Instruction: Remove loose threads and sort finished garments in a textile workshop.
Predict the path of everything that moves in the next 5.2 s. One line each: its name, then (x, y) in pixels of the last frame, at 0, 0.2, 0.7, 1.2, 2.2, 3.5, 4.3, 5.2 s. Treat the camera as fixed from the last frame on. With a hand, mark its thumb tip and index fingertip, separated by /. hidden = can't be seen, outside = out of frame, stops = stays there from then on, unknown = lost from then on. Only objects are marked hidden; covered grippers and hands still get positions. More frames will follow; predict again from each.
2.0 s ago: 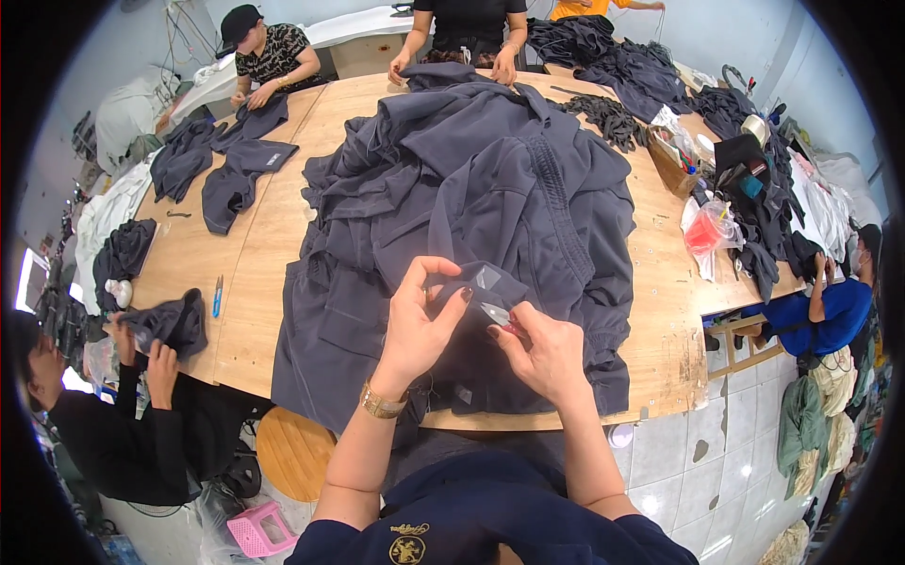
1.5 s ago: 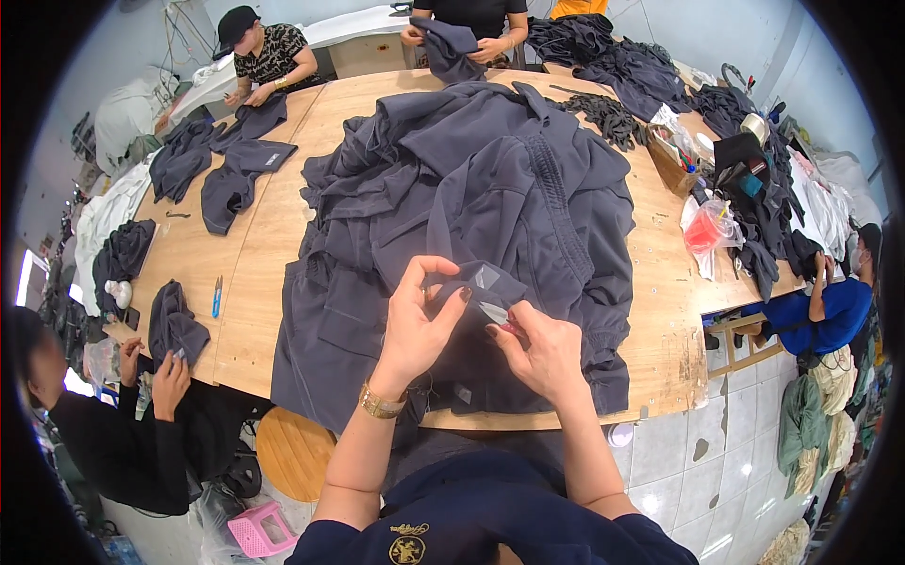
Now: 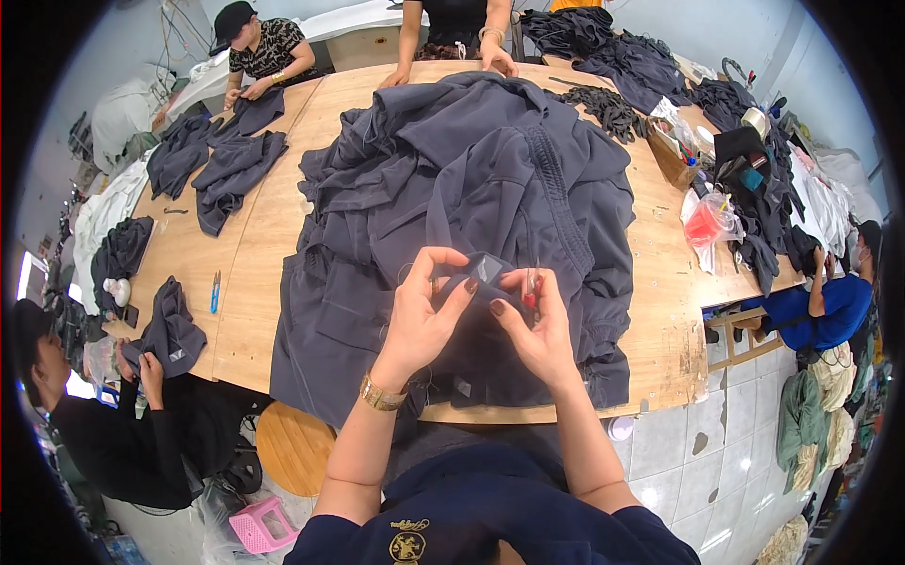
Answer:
dark gray shorts: (506, 219) (501, 222) (475, 243) (469, 259) (466, 276) (466, 276) (466, 276) (468, 267)
red-handled thread snips: (530, 292) (550, 298) (597, 293) (567, 296) (587, 294) (726, 373) (655, 330) (526, 328)
left hand: (473, 287)/(462, 265) (452, 274)/(433, 251) (344, 292)/(337, 285) (407, 347)/(397, 353) (392, 336)/(387, 334) (581, 546)/(585, 536) (564, 449)/(570, 437) (478, 402)/(484, 392)
right hand: (498, 300)/(521, 298) (519, 285)/(540, 296) (569, 282)/(585, 297) (535, 292)/(555, 304) (550, 299)/(570, 308) (704, 361)/(713, 372) (620, 326)/(636, 336) (483, 358)/(508, 348)

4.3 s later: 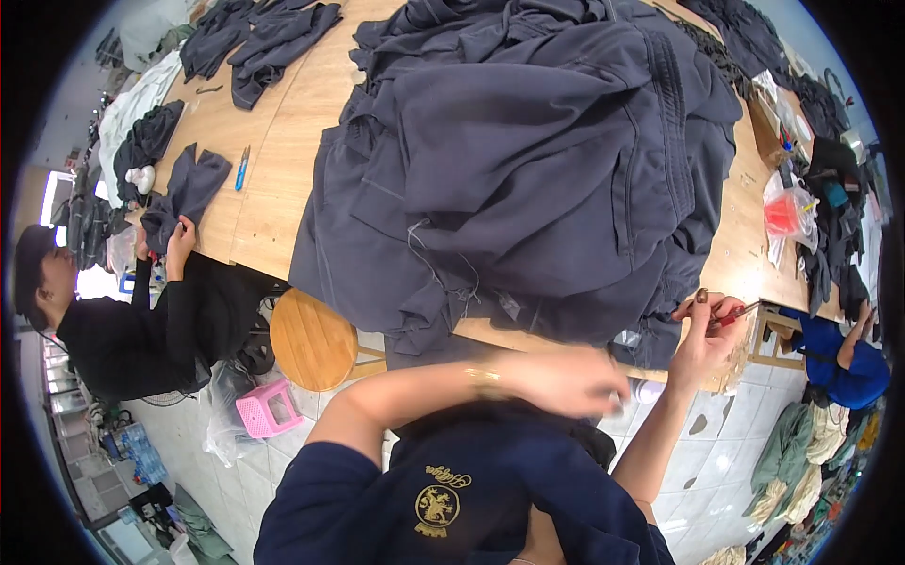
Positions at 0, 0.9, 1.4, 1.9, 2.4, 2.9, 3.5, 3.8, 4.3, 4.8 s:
red-handled thread snips: (733, 315) (612, 263) (583, 278) (563, 281) (531, 280) (528, 282) (535, 280) (533, 279) (556, 274) (534, 277)
left hand: (603, 408)/(612, 395) (531, 332)/(539, 321) (477, 277)/(500, 282) (471, 257)/(501, 270) (475, 261)/(501, 276) (473, 264)/(498, 272) (479, 264)/(499, 273) (479, 268)/(500, 270) (477, 268)/(500, 260) (481, 269)/(497, 254)
right hand: (701, 295)/(712, 312) (553, 284)/(585, 280) (542, 286)/(576, 284) (543, 289)/(574, 295) (524, 292)/(549, 292) (519, 292)/(546, 293) (529, 290)/(552, 291) (526, 289)/(551, 292) (533, 281)/(557, 289) (521, 288)/(548, 289)

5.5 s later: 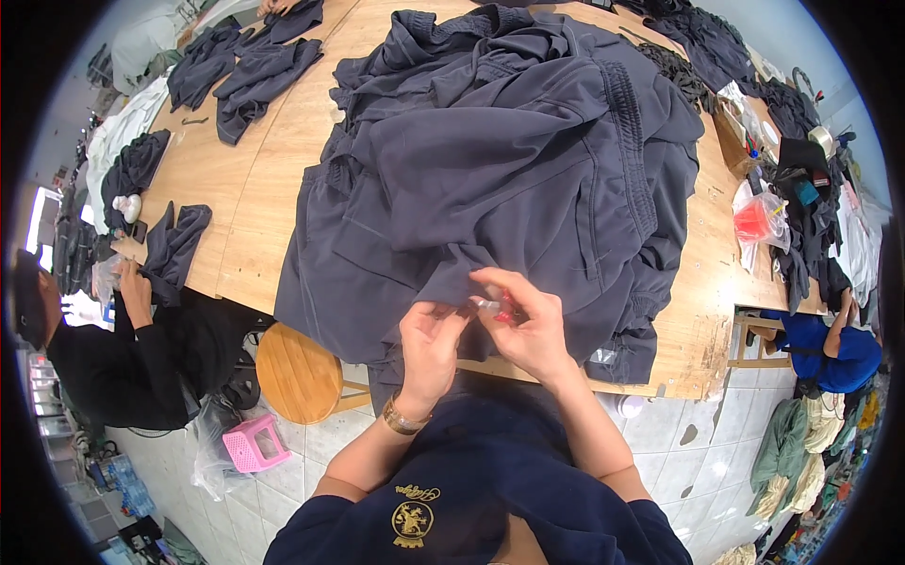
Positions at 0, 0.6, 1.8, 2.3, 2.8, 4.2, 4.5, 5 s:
dark gray shorts: (509, 195) (506, 198) (506, 198) (502, 198) (500, 200) (489, 210) (481, 209) (479, 199)
red-handled thread snips: (495, 308) (502, 343) (493, 310) (489, 309) (493, 308) (501, 292) (505, 294) (496, 300)
left hand: (463, 311)/(463, 285) (461, 307)/(450, 284) (465, 320)/(454, 285) (464, 319)/(452, 284) (464, 321)/(454, 284) (492, 304)/(479, 276) (495, 304)/(481, 279) (477, 316)/(464, 279)
right hand: (482, 306)/(484, 277) (482, 334)/(488, 315) (488, 322)/(509, 315) (484, 320)/(505, 313) (487, 321)/(509, 314) (494, 302)/(512, 292) (497, 303)/(515, 293) (493, 307)/(518, 303)

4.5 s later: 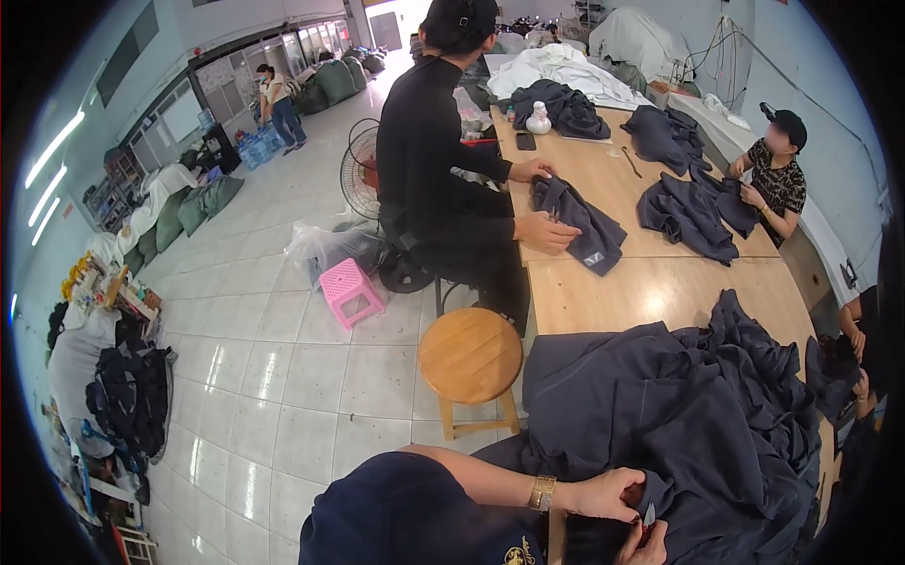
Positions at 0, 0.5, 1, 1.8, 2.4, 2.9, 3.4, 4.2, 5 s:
dark gray shorts: (700, 480) (706, 476) (708, 488) (711, 487) (709, 486) (709, 488) (709, 500) (715, 501) (717, 497)
red-handled thread snips: (648, 523) (642, 519) (645, 532) (641, 532) (636, 525) (642, 530) (683, 559) (684, 553) (703, 552)
left hand: (636, 519)/(649, 502) (633, 513)/(652, 493) (634, 507)/(650, 493) (639, 502)/(649, 497) (635, 506)/(647, 500) (639, 503)/(649, 501) (657, 511)/(670, 499) (668, 519)/(674, 514) (669, 519)/(667, 519)
right hand: (642, 521)/(648, 528) (638, 520)/(643, 533) (636, 529)/(642, 541) (632, 528)/(636, 540) (627, 523)/(633, 535) (628, 514)/(651, 524) (662, 545)/(669, 552) (669, 527)/(677, 543) (693, 538)/(687, 545)

